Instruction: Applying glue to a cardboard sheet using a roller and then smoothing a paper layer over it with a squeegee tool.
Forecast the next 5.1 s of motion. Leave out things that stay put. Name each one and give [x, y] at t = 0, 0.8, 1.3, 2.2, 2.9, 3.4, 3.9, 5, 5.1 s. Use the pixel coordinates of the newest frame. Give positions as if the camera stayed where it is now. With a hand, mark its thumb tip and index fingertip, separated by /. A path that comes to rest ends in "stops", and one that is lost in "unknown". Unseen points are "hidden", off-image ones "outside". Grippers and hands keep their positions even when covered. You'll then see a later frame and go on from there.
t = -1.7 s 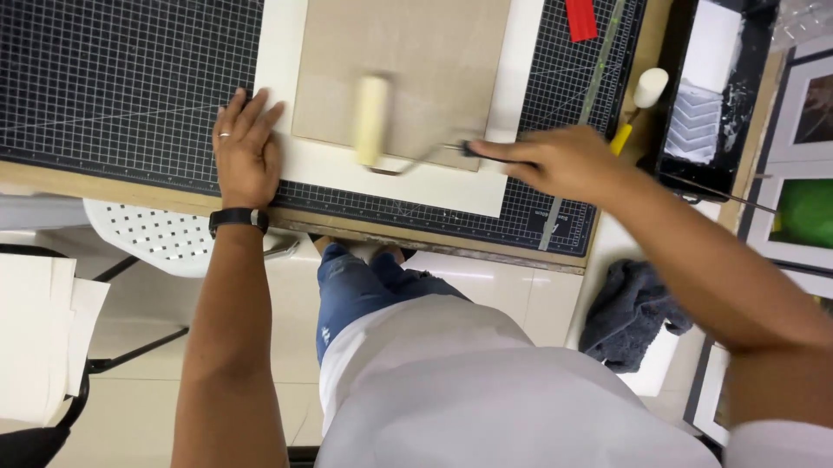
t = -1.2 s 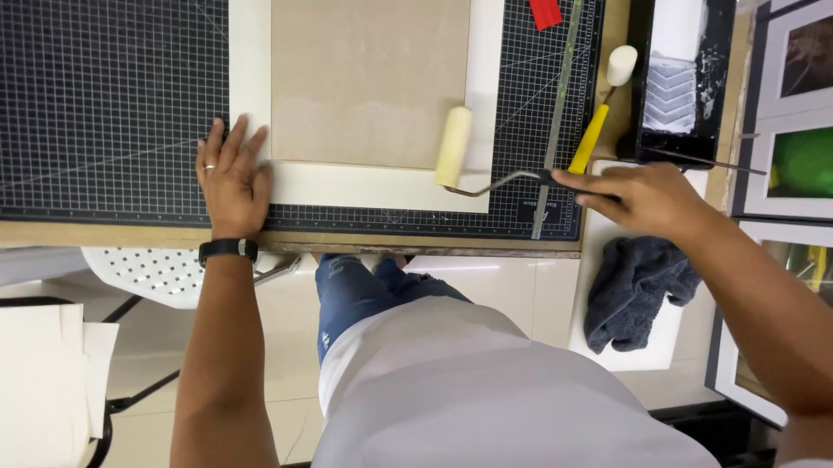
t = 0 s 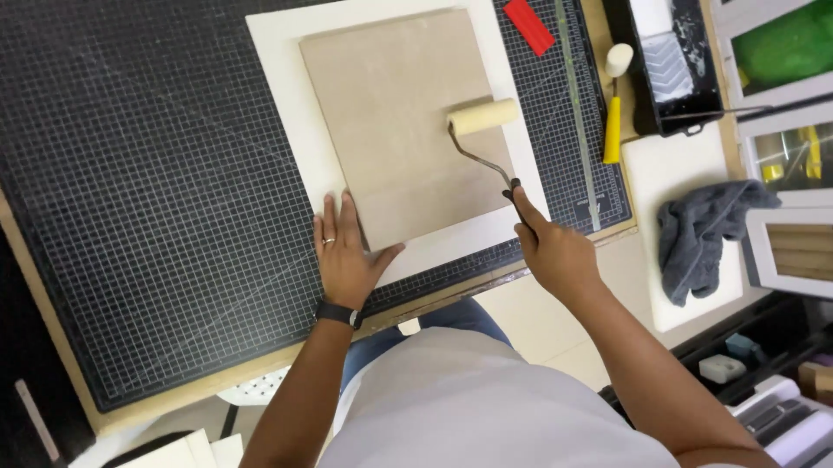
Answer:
cream paint roller with black handle: [482, 160] [396, 96] [374, 171] [343, 206] [330, 50] [369, 52] [383, 43] [544, 37] [548, 36]
left hand: [404, 246]/[345, 194] [402, 247]/[341, 194] [398, 248]/[339, 195] [392, 255]/[330, 202] [397, 253]/[330, 205] [402, 252]/[338, 201] [404, 249]/[329, 198] [405, 250]/[337, 197] [406, 250]/[337, 196]
right hand: [523, 230]/[520, 193] [426, 155]/[422, 114] [417, 228]/[414, 184] [402, 275]/[396, 225] [431, 86]/[412, 50] [442, 29]/[413, 17] [445, 17]/[417, 8] [608, 43]/[587, 20] [602, 56]/[589, 31]

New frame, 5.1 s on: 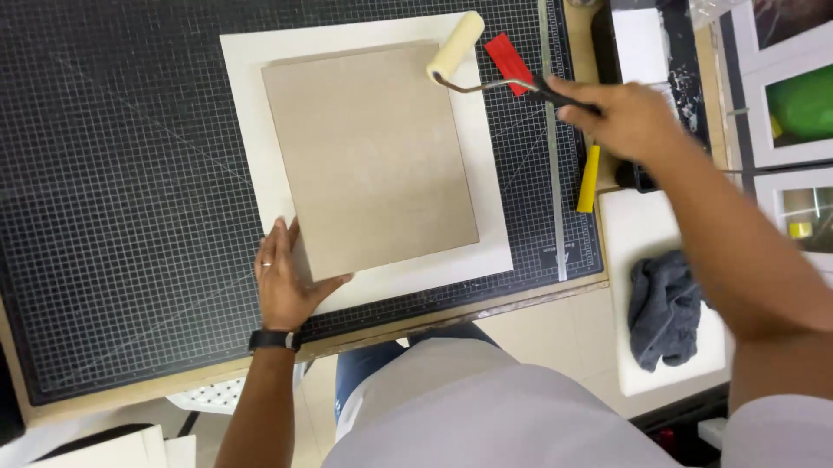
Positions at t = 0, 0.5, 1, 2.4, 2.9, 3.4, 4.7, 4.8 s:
cream paint roller with black handle: [495, 85] [467, 278] [674, 163] [644, 161] stops
shallow cardboard box lid: [372, 159] [372, 159] [372, 159] [347, 110] [380, 164] [375, 172] stops
left hand: [349, 279]/[275, 221] [343, 278]/[278, 221] [345, 281]/[284, 221] [262, 187]/[231, 160] [280, 181]/[269, 153] [289, 190]/[273, 166] [291, 198]/[277, 174] [290, 197]/[276, 173]
right hand: [558, 109]/[551, 81] [504, 354]/[503, 318] [676, 223]/[690, 201] [486, 138]/[512, 97] [469, 144]/[473, 120] [457, 157]/[462, 135] stops

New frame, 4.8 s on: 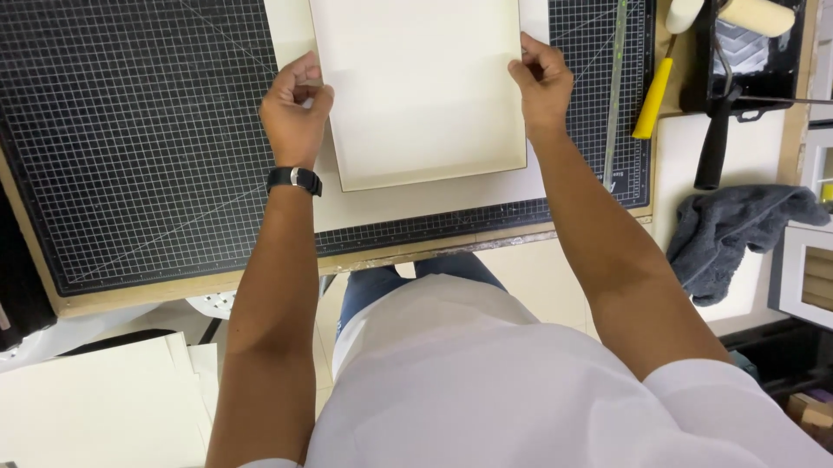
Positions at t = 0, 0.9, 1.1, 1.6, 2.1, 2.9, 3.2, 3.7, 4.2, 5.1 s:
shallow cardboard box lid: [423, 75] [421, 79] [422, 75] [423, 77] [419, 75] [417, 66] [416, 61] [417, 55] [420, 55] [412, 97]
large white paper sheet: [419, 94] [419, 94] [419, 94] [419, 94] [419, 94] [419, 94] [419, 94] [419, 94] [417, 70] [411, 99]
left hand: [325, 89]/[312, 56] [330, 87]/[312, 57] [335, 132]/[325, 100] [351, 193]/[346, 159] [354, 192]/[346, 160] outside outside [319, 107]/[266, 80] [311, 65]/[259, 42] [322, 226]/[297, 217]
right hand: [512, 63]/[522, 35] [510, 64]/[521, 35] [520, 94]/[532, 60] [517, 170]/[529, 134] [515, 171]/[523, 140] outside outside [504, 91]/[536, 54] [373, 179]/[360, 155] [390, 237]/[390, 231]

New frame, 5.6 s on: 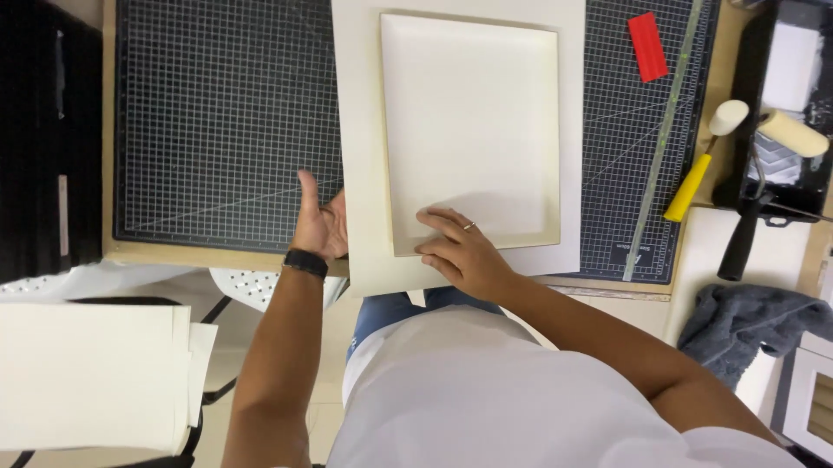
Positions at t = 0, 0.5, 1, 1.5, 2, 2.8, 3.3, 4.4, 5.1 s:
shallow cardboard box lid: [471, 134] [474, 150] [485, 120] hidden hidden hidden hidden hidden hidden
large white paper sheet: [463, 140] [464, 156] [435, 140] [457, 99] [446, 105] stops
red plastic squeegee: [647, 47] [647, 47] [647, 47] [647, 47] [643, 42] [515, 183] outside outside [373, 24]
left hand: [298, 176]/[372, 172] [354, 224]/[407, 232] [389, 212]/[418, 147] [541, 173]/[562, 125] [521, 97]/[523, 43] [508, 87]/[510, 41] [482, 167]/[483, 120] [438, 88]/[415, 43] [385, 175]/[370, 133]
right hand: [423, 257]/[422, 251] [404, 241]/[405, 213] [444, 161]/[431, 133] [575, 129]/[567, 114] [644, 60]/[671, 29] [527, 188]/[516, 168] outside outside [391, 26]/[379, 10]

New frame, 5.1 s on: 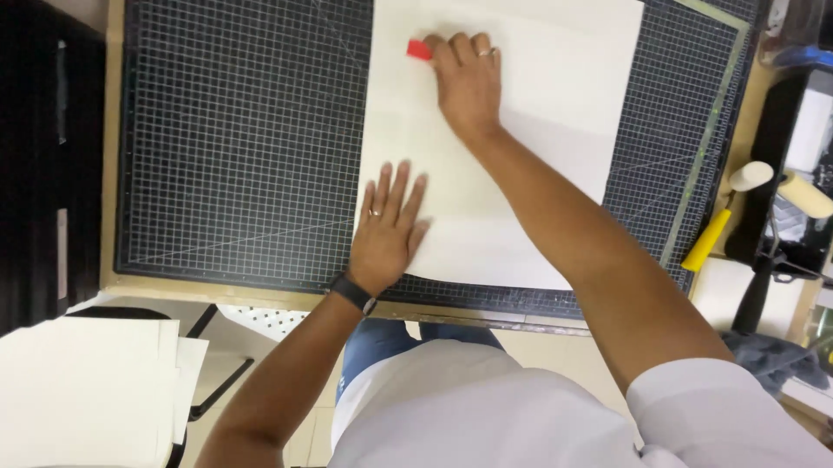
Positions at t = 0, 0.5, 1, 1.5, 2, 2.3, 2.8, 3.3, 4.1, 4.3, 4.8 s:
red plastic squeegee: [423, 51] [390, 217] [396, 215] [402, 213] [413, 105] [416, 148] [422, 218] [550, 232] [418, 223] [463, 221] [503, 227]
left hand: [428, 214]/[418, 171] [382, 212]/[378, 176] [378, 214]/[376, 179] [374, 211]/[373, 175] [372, 213]/[369, 177] [373, 212]/[371, 176] [376, 210]/[376, 175] [443, 258]/[462, 233] [433, 299]/[442, 266] [432, 298]/[442, 263] [442, 301]/[455, 263]
right hand: [445, 56]/[435, 40] [408, 212]/[396, 203] unknown

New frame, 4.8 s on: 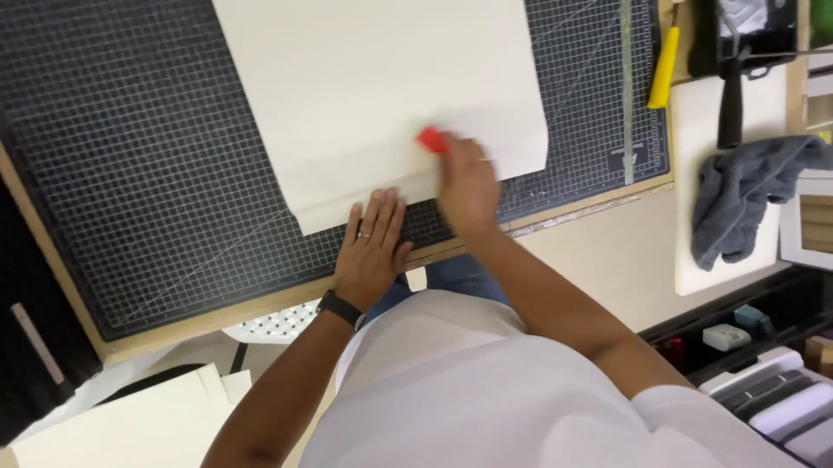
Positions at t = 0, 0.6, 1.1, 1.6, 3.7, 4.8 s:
red plastic squeegee: [433, 140] [535, 124] [497, 79] outside outside [517, 122]
left hand: [414, 240]/[408, 198] [416, 238]/[410, 199] [470, 139]/[454, 94] [513, 120]/[503, 71] [584, 105]/[569, 51] [560, 87]/[537, 68]
right hand: [444, 156]/[444, 137] [540, 137]/[542, 123] [506, 84]/[499, 76] outside outside [528, 111]/[512, 105]

